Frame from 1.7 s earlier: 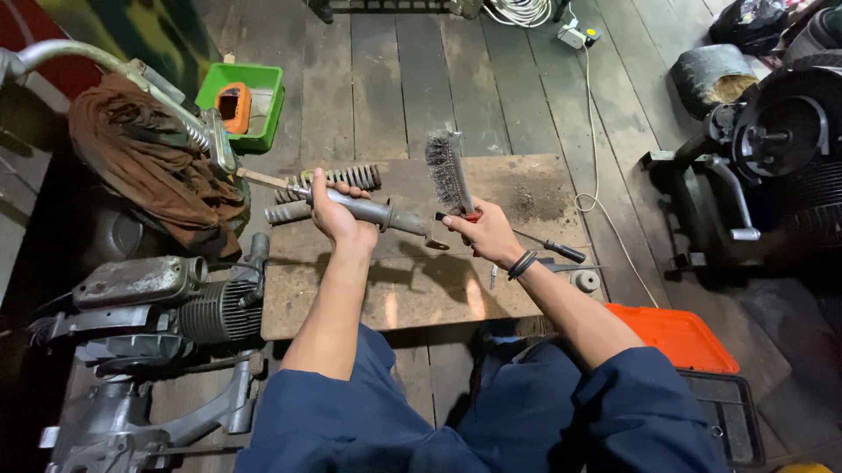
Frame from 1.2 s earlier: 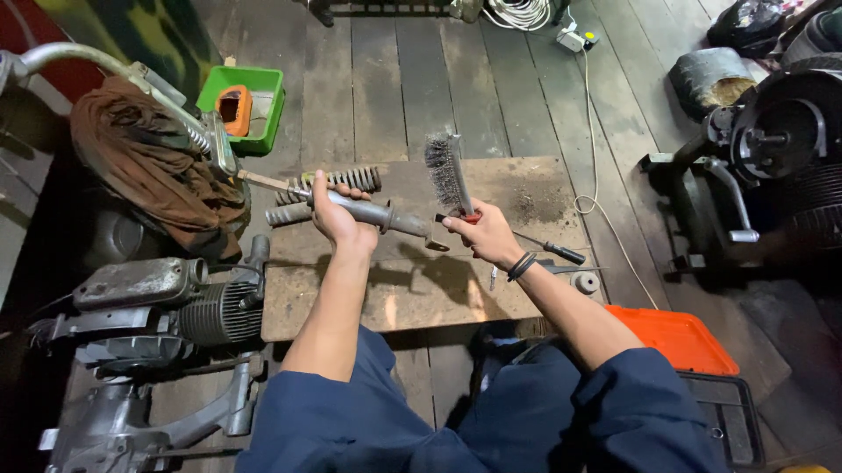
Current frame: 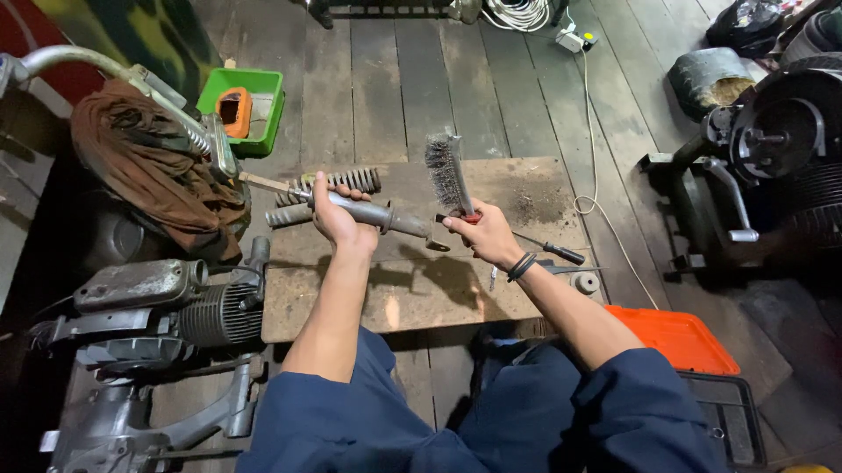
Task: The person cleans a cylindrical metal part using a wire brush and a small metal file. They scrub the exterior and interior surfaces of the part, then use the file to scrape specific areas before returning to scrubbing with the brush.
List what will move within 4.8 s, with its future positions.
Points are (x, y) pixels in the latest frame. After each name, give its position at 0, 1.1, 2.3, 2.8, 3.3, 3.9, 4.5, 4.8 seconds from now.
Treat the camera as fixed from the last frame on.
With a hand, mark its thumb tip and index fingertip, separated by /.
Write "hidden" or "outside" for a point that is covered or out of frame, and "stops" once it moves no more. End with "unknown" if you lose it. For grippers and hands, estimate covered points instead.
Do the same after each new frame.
wire brush with red handle: (458, 187) (458, 186) (476, 176) (469, 183) (468, 182) (472, 204) (484, 219) (458, 228)
left hand: (322, 173)/(332, 190) (323, 174)/(332, 190) (355, 179)/(351, 194) (361, 180)/(358, 190) (360, 182)/(362, 190) (328, 177)/(340, 194) (319, 177)/(335, 193) (329, 172)/(343, 189)
right hand: (450, 220)/(458, 221) (447, 219)/(455, 220) (459, 207)/(469, 212) (456, 207)/(469, 209) (455, 211)/(465, 213) (478, 212)/(470, 222) (498, 220)/(498, 226) (472, 229)/(478, 228)

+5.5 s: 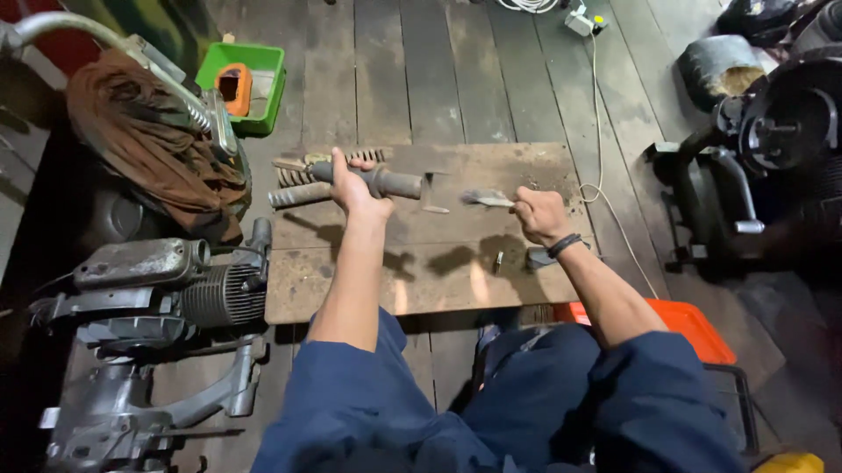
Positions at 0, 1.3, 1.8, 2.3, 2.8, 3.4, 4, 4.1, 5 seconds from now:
cylindrical metal shock absorber with forked end: (364, 179) (332, 215) (342, 231) (348, 284) (321, 308) (326, 285) (341, 243) (343, 236) (354, 239)
wire brush with red handle: (500, 202) (502, 224) (539, 244) (556, 265) (561, 261) (556, 250) (511, 249) (510, 229) (478, 191)
left hand: (334, 149)/(352, 164) (297, 189)/(318, 199) (317, 203)/(319, 217) (324, 255)/(334, 265) (294, 283)/(302, 287) (305, 252)/(323, 269) (338, 209)/(352, 232) (340, 205)/(352, 227) (355, 203)/(363, 226)
right hand: (515, 203)/(519, 208) (509, 245)/(540, 233) (561, 267)/(581, 256) (575, 284)/(600, 281) (578, 282)/(600, 278) (573, 269)/(594, 264) (522, 261)/(541, 268) (515, 242)/(531, 256) (484, 206)/(475, 229)

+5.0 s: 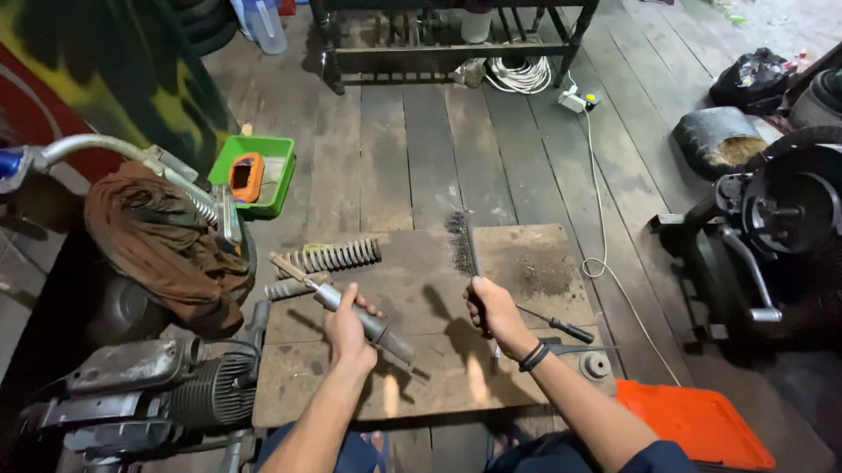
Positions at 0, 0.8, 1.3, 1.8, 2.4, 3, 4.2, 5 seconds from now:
cylindrical metal shock absorber with forked end: (353, 314) (333, 264) (358, 229) (362, 228) (362, 230) (358, 230) (358, 232) (346, 232)
wire brush with red handle: (470, 263) (490, 219) (463, 228) (457, 237) (446, 238) (445, 239) (441, 244) (473, 240)
left hand: (353, 280)/(361, 302) (324, 233)/(334, 249) (342, 206)/(346, 220) (347, 201)/(355, 219) (338, 204)/(358, 219) (332, 208)/(350, 220) (333, 211)/(348, 225) (322, 209)/(337, 224)
right hand: (476, 277)/(468, 298) (477, 244)/(484, 258) (475, 242)/(484, 257) (472, 242)/(480, 242) (456, 244)/(460, 239) (452, 244)/(459, 245) (451, 249)/(455, 247) (482, 245)/(491, 248)

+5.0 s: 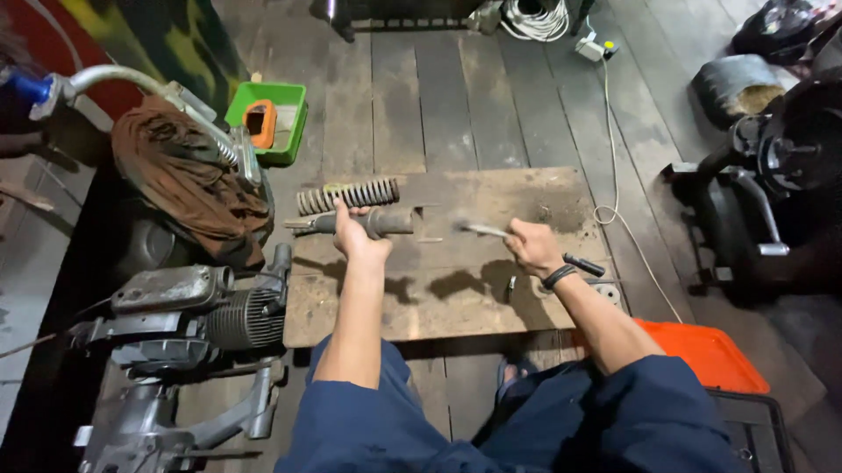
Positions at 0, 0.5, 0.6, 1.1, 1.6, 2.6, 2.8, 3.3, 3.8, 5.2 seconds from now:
cylindrical metal shock absorber with forked end: (363, 223) (369, 222) (372, 224) (374, 224) (371, 221) (382, 221) (378, 219) (383, 220) (375, 223) (370, 228)
wire brush with red handle: (493, 231) (489, 231) (486, 233) (488, 235) (497, 249) (485, 249) (493, 260) (488, 265) (477, 259) (544, 189)
left hand: (338, 200)/(354, 215) (340, 201)/(360, 214) (352, 201)/(360, 216) (356, 200)/(370, 213) (358, 193)/(361, 209) (365, 185)/(379, 207) (365, 185)/(370, 205) (369, 188)/(381, 207) (361, 197)/(367, 213) (336, 211)/(355, 220)
right hand: (503, 237)/(512, 240) (504, 235)/(512, 235) (500, 238)/(499, 234) (502, 237)/(513, 241) (511, 252)/(523, 246) (502, 248)/(520, 246) (506, 261)/(522, 251) (501, 267)/(519, 255) (492, 262)/(508, 252) (544, 222)/(554, 219)

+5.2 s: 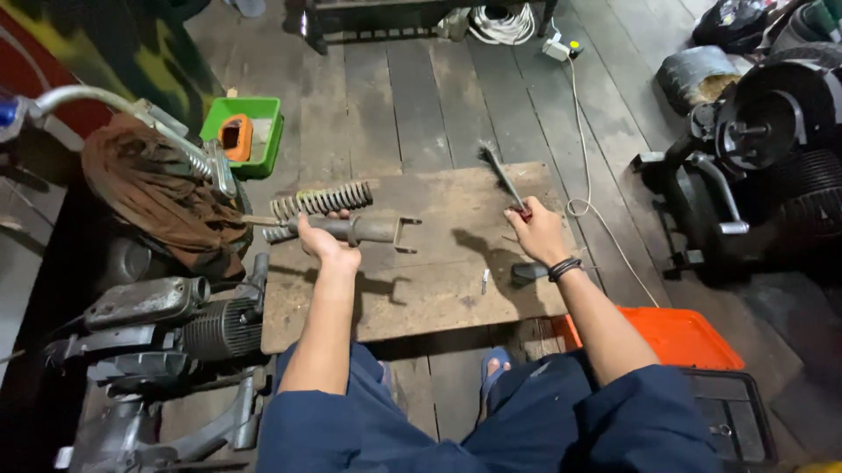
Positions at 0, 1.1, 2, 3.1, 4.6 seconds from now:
cylindrical metal shock absorber with forked end: (337, 229) (353, 228) (370, 221) (383, 231) (406, 226)
wire brush with red handle: (505, 181) (451, 166) (450, 161) (461, 169) (438, 251)
small metal file with black handle: (526, 245) (526, 245) (526, 245) hidden (478, 195)
left hand: (301, 214)/(321, 221) (324, 214)/(337, 223) (351, 215)/(367, 233) (403, 221)/(383, 209) (429, 220)/(416, 211)
right hand: (507, 214)/(517, 210) (435, 202)/(438, 207) (427, 189)/(428, 196) (449, 205)/(461, 213) (494, 209)/(485, 189)

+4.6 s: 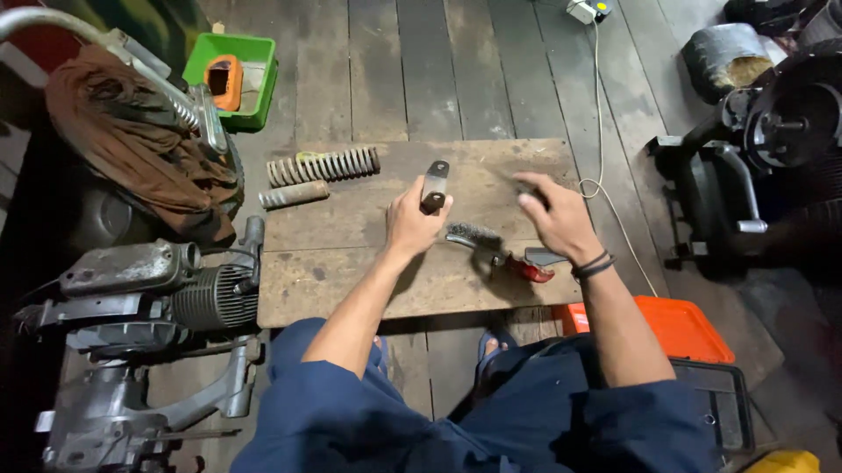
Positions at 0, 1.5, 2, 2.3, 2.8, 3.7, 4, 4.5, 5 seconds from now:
cylindrical metal shock absorber with forked end: (424, 206) (385, 232) (382, 233) (382, 232) (391, 230) (384, 230) (380, 227) stops
small metal file with black handle: (524, 188) (454, 201) (451, 200) (450, 198) (445, 195) stops
left hand: (450, 203)/(435, 191) (425, 217)/(412, 207) (418, 219)/(413, 205) (422, 215)/(408, 207) (433, 210)/(416, 201) (424, 210)/(408, 197) (413, 207)/(404, 199) (417, 215)/(403, 208) (404, 213)/(401, 204)
right hand: (525, 197)/(516, 174) (473, 227)/(460, 207) (467, 225)/(455, 206) (469, 225)/(455, 206) (458, 216)/(448, 198) stops

